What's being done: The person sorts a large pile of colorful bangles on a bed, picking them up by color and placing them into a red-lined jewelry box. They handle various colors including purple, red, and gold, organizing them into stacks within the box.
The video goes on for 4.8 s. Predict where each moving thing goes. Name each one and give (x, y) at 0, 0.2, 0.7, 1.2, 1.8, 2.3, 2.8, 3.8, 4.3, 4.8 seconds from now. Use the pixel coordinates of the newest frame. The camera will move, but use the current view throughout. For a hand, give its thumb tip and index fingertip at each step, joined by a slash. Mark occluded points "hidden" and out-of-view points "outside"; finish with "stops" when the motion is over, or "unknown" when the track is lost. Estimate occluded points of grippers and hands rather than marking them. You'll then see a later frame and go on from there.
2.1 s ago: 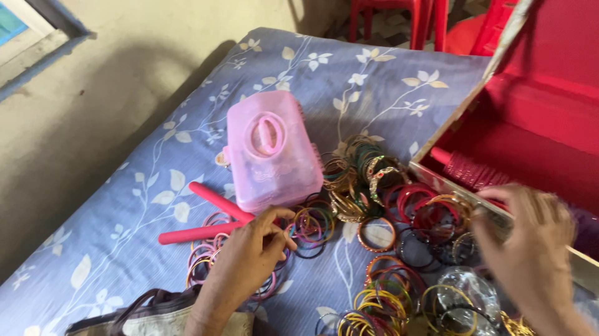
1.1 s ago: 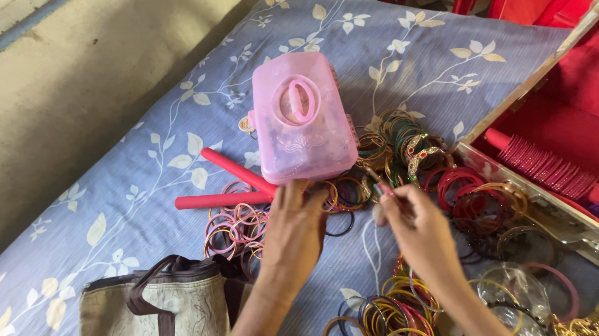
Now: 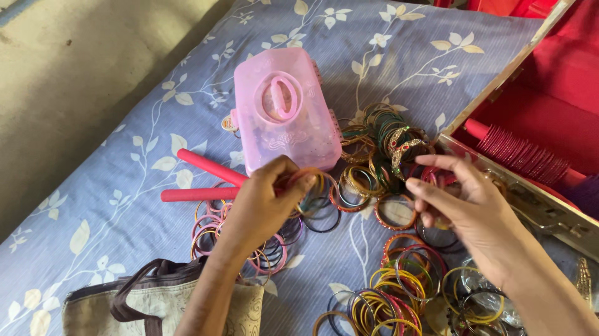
stack of multicolored bangles: (435, 182) (419, 193) (435, 172) (413, 157) (353, 174) (349, 191) (490, 206) (553, 269) (492, 219) (516, 217)
left hand: (313, 180)/(300, 184) (310, 171)/(299, 149) (302, 196)/(296, 176) (288, 216)/(287, 206) (216, 162)/(226, 179) (189, 178)/(186, 159) (386, 271)/(381, 226) (441, 248)/(446, 210) (470, 260)/(481, 219) (452, 324)/(465, 325)
right hand: (416, 185)/(417, 168) (436, 179)/(420, 157) (381, 215)/(376, 183) (378, 202)/(376, 185) (318, 214)/(321, 199) (350, 190)/(352, 189) (462, 195)/(483, 173) (529, 258)/(505, 243) (542, 208)/(494, 188) (577, 197)/(522, 181)

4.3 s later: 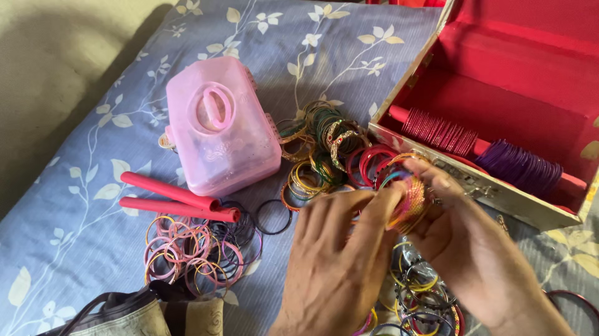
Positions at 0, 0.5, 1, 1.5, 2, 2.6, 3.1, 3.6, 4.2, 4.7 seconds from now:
red rod with maroon and purple bangles: (481, 147) (481, 147) (481, 147) (481, 147) (481, 147) (481, 147) (481, 147) (481, 147) (456, 147) (474, 147)
stack of multicolored bangles: (404, 199) (427, 193) (446, 189) (393, 195) (424, 195) (400, 194) (382, 195) (348, 212) (343, 128) (368, 84)
clear plastic bangle packet: (416, 266) (416, 266) (406, 229) (402, 249) stops
left hand: (387, 240)/(387, 201) (399, 302)/(411, 300) (367, 238)/(361, 228) (351, 221)/(344, 209) (306, 255)/(296, 247) (351, 275)/(338, 226) (307, 237)/(279, 193) (364, 239)/(360, 190) (363, 148)/(359, 113) (386, 101)/(379, 72)
right hand: (446, 181)/(410, 169) (467, 167)/(429, 159) (476, 169)/(445, 169) (368, 203)/(367, 208) (425, 180)/(424, 186) (391, 192)/(386, 171) (392, 181)/(381, 170) (376, 185)/(354, 183) (381, 126)/(397, 111) (413, 123)/(425, 111)

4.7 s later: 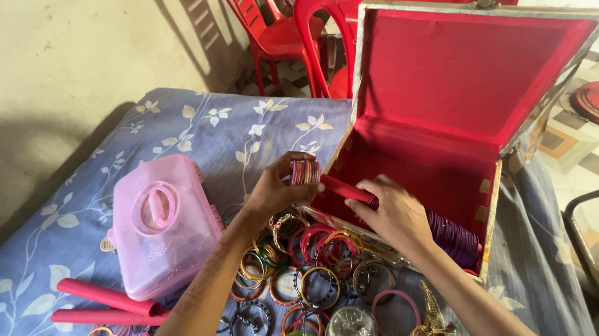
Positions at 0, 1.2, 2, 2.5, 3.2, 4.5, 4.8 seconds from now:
red rod with maroon and purple bangles: (407, 218) (403, 212) (402, 213) (407, 219) (362, 191) stops
stack of multicolored bangles: (305, 174) (341, 191) (334, 187) hidden hidden hidden hidden
stack of pink and orange bangles: (112, 331) (112, 331) (112, 331) (112, 331) outside (106, 321) outside
left hand: (321, 188)/(315, 162) (312, 173)/(318, 173) (313, 180)/(314, 178) (293, 222)/(296, 208) outside/(112, 318) (121, 307)/(134, 310) (9, 334)/(24, 329)
right hand: (349, 203)/(360, 190) (353, 203)/(362, 182) (322, 187)/(332, 175) (340, 200)/(349, 191) outside (238, 333)/(236, 314) (212, 335)/(208, 305)

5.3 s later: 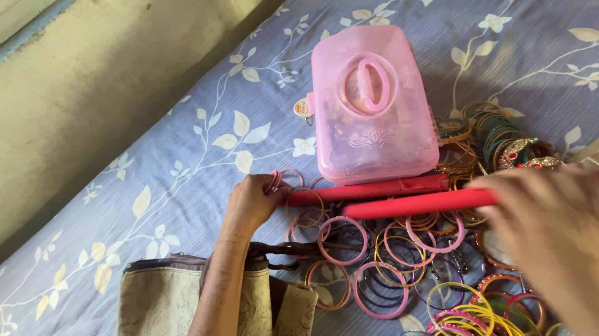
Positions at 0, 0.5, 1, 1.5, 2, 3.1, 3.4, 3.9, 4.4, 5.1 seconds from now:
red bangle rod: (365, 190) (365, 190) (365, 190) (365, 190) (365, 190) (365, 190) (470, 237) (432, 290) stops
red bangle rod: (426, 203) (555, 279) stops
stack of pink and orange bangles: (276, 184) (270, 170) (262, 228) (285, 217) (277, 218) (295, 323) outside hidden outside outside
left hand: (288, 191)/(279, 188) (283, 168)/(276, 177) (268, 211)/(254, 195) (300, 228)/(284, 210) (283, 213)/(266, 195) outside/(328, 334) outside outside (286, 329)/(282, 286) (349, 289)/(344, 265)
right hand: (485, 210)/(482, 182) (335, 232)/(334, 220) (328, 226)/(333, 194) (401, 191)/(400, 180) (333, 213)/(336, 199) (475, 219)/(474, 198) outside/(580, 241) unknown

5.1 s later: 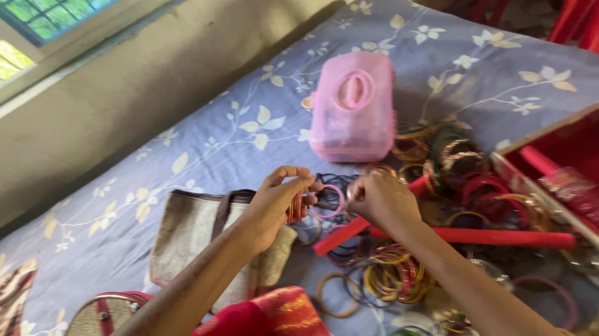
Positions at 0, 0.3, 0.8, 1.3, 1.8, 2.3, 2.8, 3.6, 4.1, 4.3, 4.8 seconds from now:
stack of pink and orange bangles: (298, 205) (343, 170) hidden hidden hidden hidden hidden hidden hidden hidden hidden
left hand: (307, 177)/(309, 175) (355, 160)/(347, 132) unknown
right hand: (351, 201)/(357, 201) (409, 150)/(403, 146) unknown

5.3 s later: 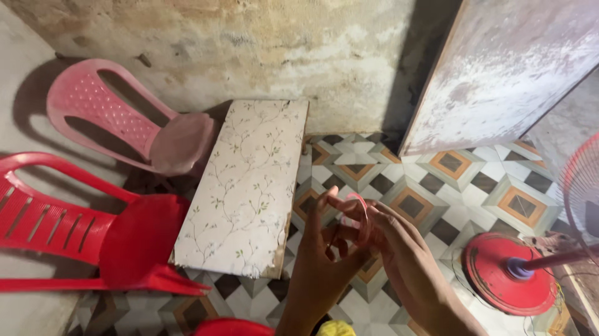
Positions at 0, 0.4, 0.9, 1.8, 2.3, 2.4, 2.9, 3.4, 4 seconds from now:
stack of pink and orange bangles: (358, 222) (329, 148) (322, 54) (285, 29) (330, 157) (351, 205) outside outside hidden
left hand: (376, 248)/(335, 190) (335, 169)/(309, 132) (336, 65)/(305, 42) (281, 14)/(264, 33) (352, 168)/(302, 191) (381, 233)/(325, 251) outside unknown
right hand: (379, 210)/(350, 203) (346, 133)/(313, 136) (330, 39)/(307, 46) (291, 1)/(285, 24) (265, 156)/(270, 178) (284, 207)/(293, 226) outside outside unknown

